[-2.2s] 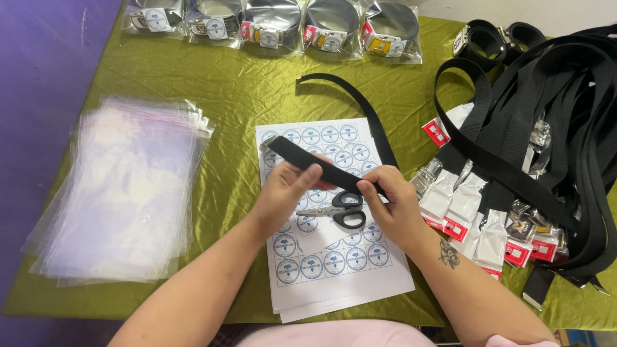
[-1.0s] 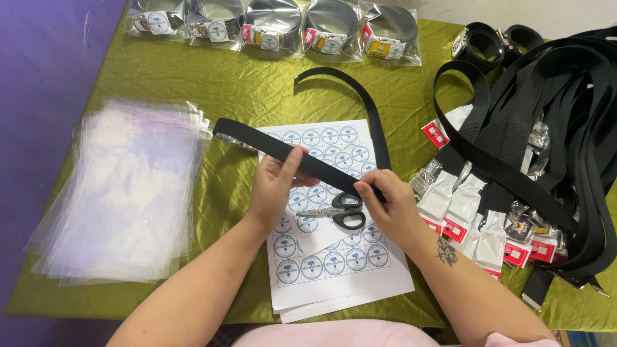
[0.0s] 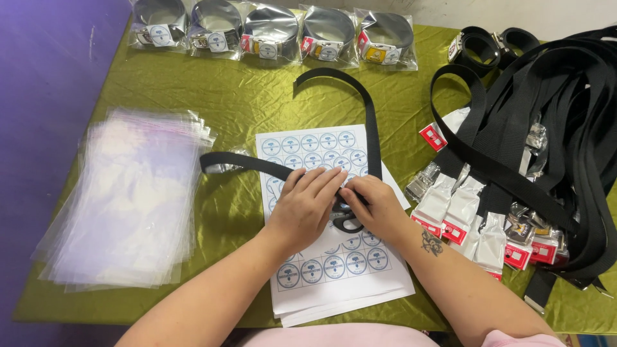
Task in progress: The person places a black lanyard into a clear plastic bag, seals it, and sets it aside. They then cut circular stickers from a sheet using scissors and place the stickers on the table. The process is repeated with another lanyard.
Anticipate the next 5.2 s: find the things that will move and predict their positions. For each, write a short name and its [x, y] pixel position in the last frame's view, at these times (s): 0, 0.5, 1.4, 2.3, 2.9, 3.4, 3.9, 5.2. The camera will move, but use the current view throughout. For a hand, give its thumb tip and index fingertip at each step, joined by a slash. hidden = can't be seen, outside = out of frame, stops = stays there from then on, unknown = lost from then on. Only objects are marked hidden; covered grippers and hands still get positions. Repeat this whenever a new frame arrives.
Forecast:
black webbing belt with metal buckle: [343, 193] [335, 196] [325, 173] [334, 198] [325, 194] [323, 193] [320, 188] [328, 189]
left hand: [331, 197]/[344, 175] [333, 199]/[337, 194] [287, 160]/[298, 163] [341, 201]/[339, 175] [347, 194]/[345, 192] [345, 194]/[343, 191] [338, 182]/[340, 186] [341, 198]/[335, 179]
right hand: [343, 189]/[347, 198] [337, 196]/[344, 201] [361, 184]/[364, 193] [357, 204]/[359, 204] [343, 192]/[344, 193] [343, 192]/[347, 197] [348, 186]/[350, 196] [381, 196]/[378, 197]

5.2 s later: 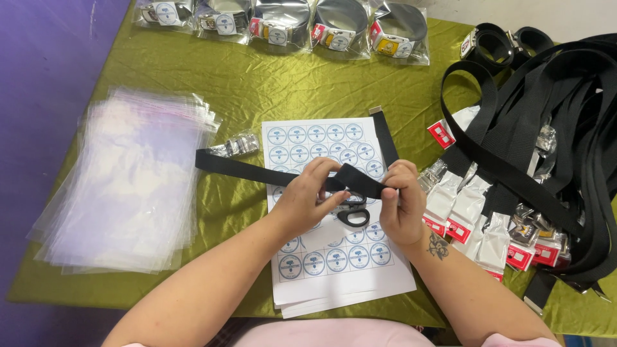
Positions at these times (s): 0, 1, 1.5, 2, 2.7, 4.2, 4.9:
black webbing belt with metal buckle: [333, 182] [304, 110] [312, 122] [318, 122] [327, 132] [300, 121] [297, 115]
left hand: [345, 192]/[341, 172] [342, 191]/[339, 189] [327, 167]/[330, 172] [316, 161]/[323, 169] [336, 208]/[343, 182] [276, 142]/[287, 155] [338, 182]/[335, 183]
right hand: [388, 191]/[384, 192] [343, 183]/[347, 189] [357, 172]/[359, 177] [385, 175]/[381, 172] [344, 186]/[349, 183] [368, 162]/[363, 158] [354, 176]/[346, 172]

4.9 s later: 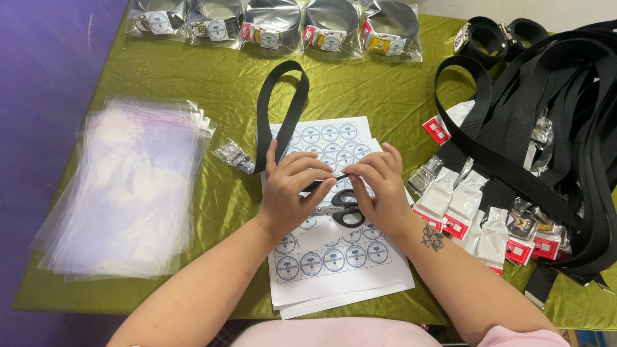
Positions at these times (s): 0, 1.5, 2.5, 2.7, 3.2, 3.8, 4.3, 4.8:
black webbing belt with metal buckle: [292, 116] [294, 137] [314, 154] [314, 155] [323, 166] [330, 168] [325, 161] [328, 158]
left hand: [336, 181]/[332, 182] [335, 191]/[340, 186] [327, 189]/[333, 182] [324, 186]/[331, 177] [323, 186]/[333, 167] [329, 190]/[337, 171] [325, 187]/[330, 176] [325, 190]/[332, 178]
right hand: [351, 174]/[343, 171] [369, 166]/[358, 146] [339, 191]/[343, 181] [338, 193]/[336, 186] [361, 183]/[354, 187] [338, 197]/[340, 180] [363, 180]/[355, 180] [355, 186]/[340, 183]

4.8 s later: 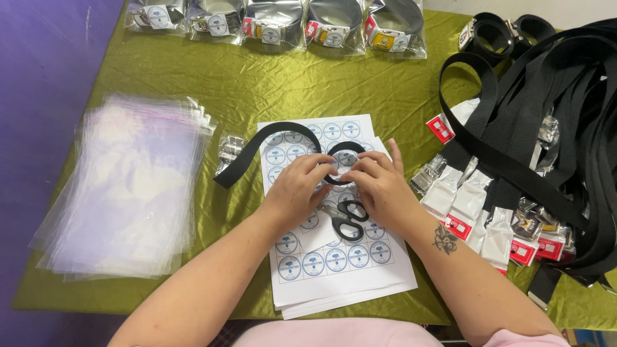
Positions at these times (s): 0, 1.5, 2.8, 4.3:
black webbing belt with metal buckle: [330, 154] [341, 161] [355, 148] [346, 148]
left hand: [327, 186]/[334, 174] [331, 182]/[341, 170] [296, 166]/[305, 163] [307, 160]/[306, 143]
right hand: [357, 182]/[342, 179] [354, 179]/[341, 168] [368, 168]/[353, 160] [345, 182]/[340, 171]

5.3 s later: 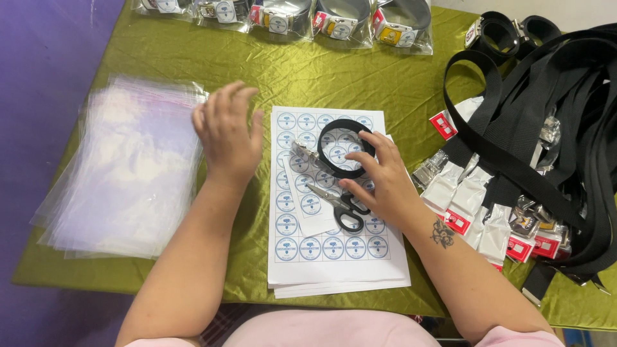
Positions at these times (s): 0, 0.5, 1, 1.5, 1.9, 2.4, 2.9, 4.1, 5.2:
black webbing belt with metal buckle: [343, 148] [346, 143] [350, 147] [357, 146] [354, 145] [349, 143] [346, 155] [358, 149] [344, 152]
clear plastic bag: [140, 164] [141, 157] [235, 89] [264, 98] [261, 95] [262, 93] [315, 99] [324, 113] [326, 104]
left hand: [256, 110]/[255, 93] [207, 125]/[201, 111] [276, 118]/[272, 127] [292, 143]/[297, 139] [279, 139]/[290, 133] [284, 139]/[291, 118] [304, 149]/[324, 123] [352, 188]/[382, 176] [357, 163]/[347, 153]
right hand: [342, 180]/[348, 158] [342, 175]/[360, 167] [353, 168]/[363, 161] [371, 164]/[366, 151] [371, 164]/[361, 157] [365, 165]/[355, 156] [367, 172]/[356, 170] [362, 174]/[361, 150] [353, 186]/[348, 162]

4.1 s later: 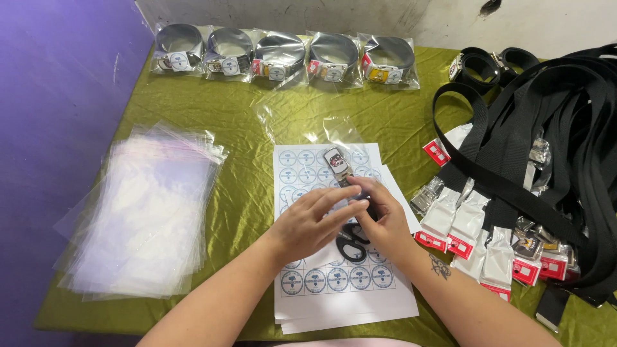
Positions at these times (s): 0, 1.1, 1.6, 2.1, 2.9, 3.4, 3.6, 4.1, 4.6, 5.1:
black webbing belt with metal buckle: [347, 178] [334, 182] [330, 181] [326, 182] [326, 170] [319, 173] [326, 180] [333, 176] [326, 172] [332, 179]
clear plastic bag: [308, 149] [312, 142] [314, 138] [310, 148] [338, 171] [325, 183] [335, 183] [346, 190] [335, 187] [345, 194]
left hand: [344, 215]/[369, 203] [345, 192]/[338, 182] [312, 173]/[318, 160] [304, 168]/[325, 164] [350, 213]/[348, 183] [278, 160]/[303, 152] [288, 165]/[314, 158] [319, 181]/[325, 166] [301, 173]/[316, 155] [322, 190]/[326, 162]
right hand: [353, 202]/[350, 179] [345, 213]/[338, 191] [344, 211]/[329, 192] [342, 215]/[325, 197] [342, 210]/[337, 197] [334, 219]/[335, 199] [331, 219]/[337, 205] [338, 213]/[344, 204] [340, 205]/[335, 195] [335, 216]/[348, 209]

